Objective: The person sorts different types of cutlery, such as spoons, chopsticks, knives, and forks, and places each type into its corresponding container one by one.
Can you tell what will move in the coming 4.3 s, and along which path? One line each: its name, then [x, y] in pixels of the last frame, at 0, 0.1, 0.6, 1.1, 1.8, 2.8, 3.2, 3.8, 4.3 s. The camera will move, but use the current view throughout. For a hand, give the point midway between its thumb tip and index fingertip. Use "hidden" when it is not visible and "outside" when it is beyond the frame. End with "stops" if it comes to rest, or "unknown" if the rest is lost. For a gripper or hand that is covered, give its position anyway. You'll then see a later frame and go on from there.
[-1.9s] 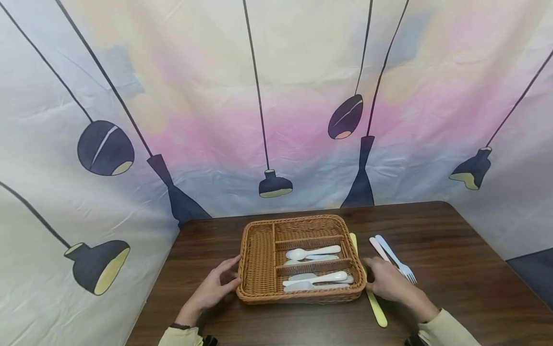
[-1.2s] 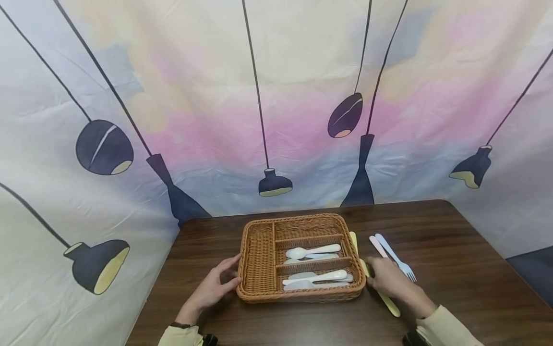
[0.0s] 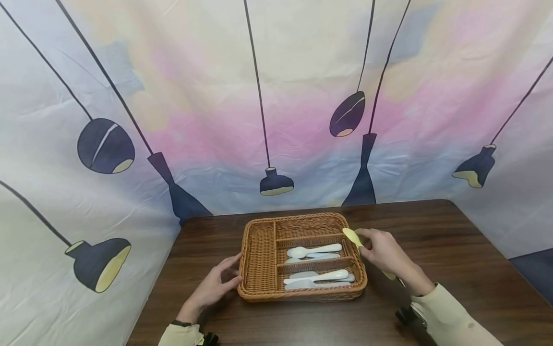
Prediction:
yellow plastic spoon: [368, 253] [365, 250] [355, 241] [343, 236] [329, 237] [314, 250] stops
right hand: [352, 240] [349, 238] [339, 231] [326, 229] [311, 232] [299, 238] [300, 236] [310, 229] [328, 226]

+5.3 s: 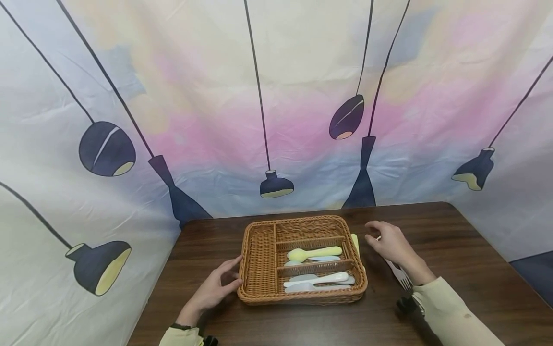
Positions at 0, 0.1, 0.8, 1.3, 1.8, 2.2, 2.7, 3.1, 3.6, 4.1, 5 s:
light blue plastic fork: hidden hidden [396, 260] [396, 260] [397, 259] [398, 255] [391, 240] [379, 232] [363, 225] [346, 222] [327, 221]
right hand: [359, 232] [361, 232] [376, 243] [384, 249] [388, 253] [388, 248] [376, 233] [365, 224] [349, 219] [333, 218] [313, 222]

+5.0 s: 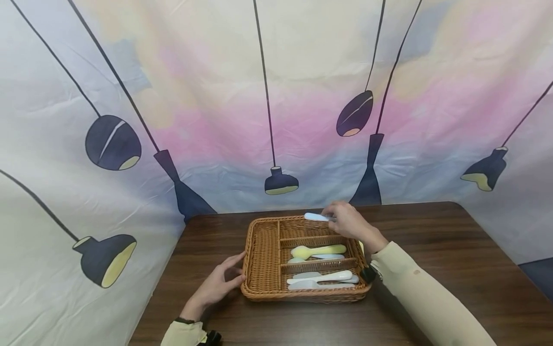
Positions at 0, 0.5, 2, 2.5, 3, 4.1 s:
light blue plastic fork: [332, 219] [329, 230] stops
right hand: [318, 220] [313, 216] [329, 216] [340, 224] [351, 229] [369, 241]

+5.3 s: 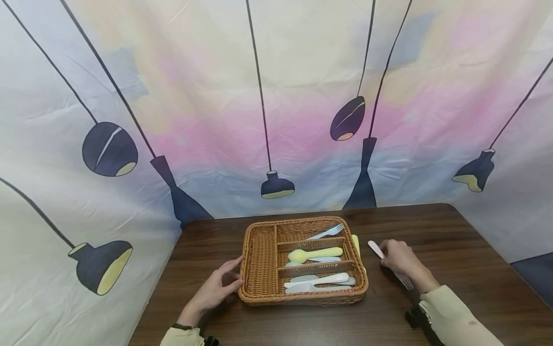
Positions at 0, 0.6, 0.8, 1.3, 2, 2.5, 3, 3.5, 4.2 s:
pink plastic fork: [390, 262] [380, 243] [377, 239] [366, 230] [348, 223] [335, 220] [328, 220] [320, 230] [320, 230]
right hand: [376, 256] [366, 237] [363, 231] [351, 224] [332, 219] [319, 218] [312, 218] [305, 216] [311, 215]

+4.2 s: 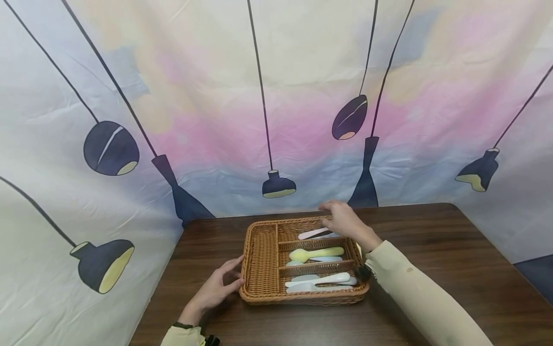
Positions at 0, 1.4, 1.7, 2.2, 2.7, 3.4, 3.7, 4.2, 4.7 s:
right hand: [313, 214] [340, 216] [347, 218] [352, 229] [352, 236] [351, 240] [351, 247] stops

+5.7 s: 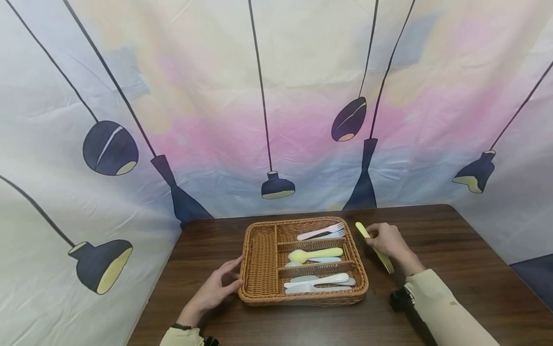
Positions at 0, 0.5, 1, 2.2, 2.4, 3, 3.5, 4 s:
yellow plastic fork: [374, 246] [371, 239] [363, 229] [339, 221] [335, 220] [326, 218] [318, 218] [311, 239]
right hand: [360, 236] [357, 228] [349, 220] [321, 213] [317, 214] [307, 214] [299, 215] [300, 215]

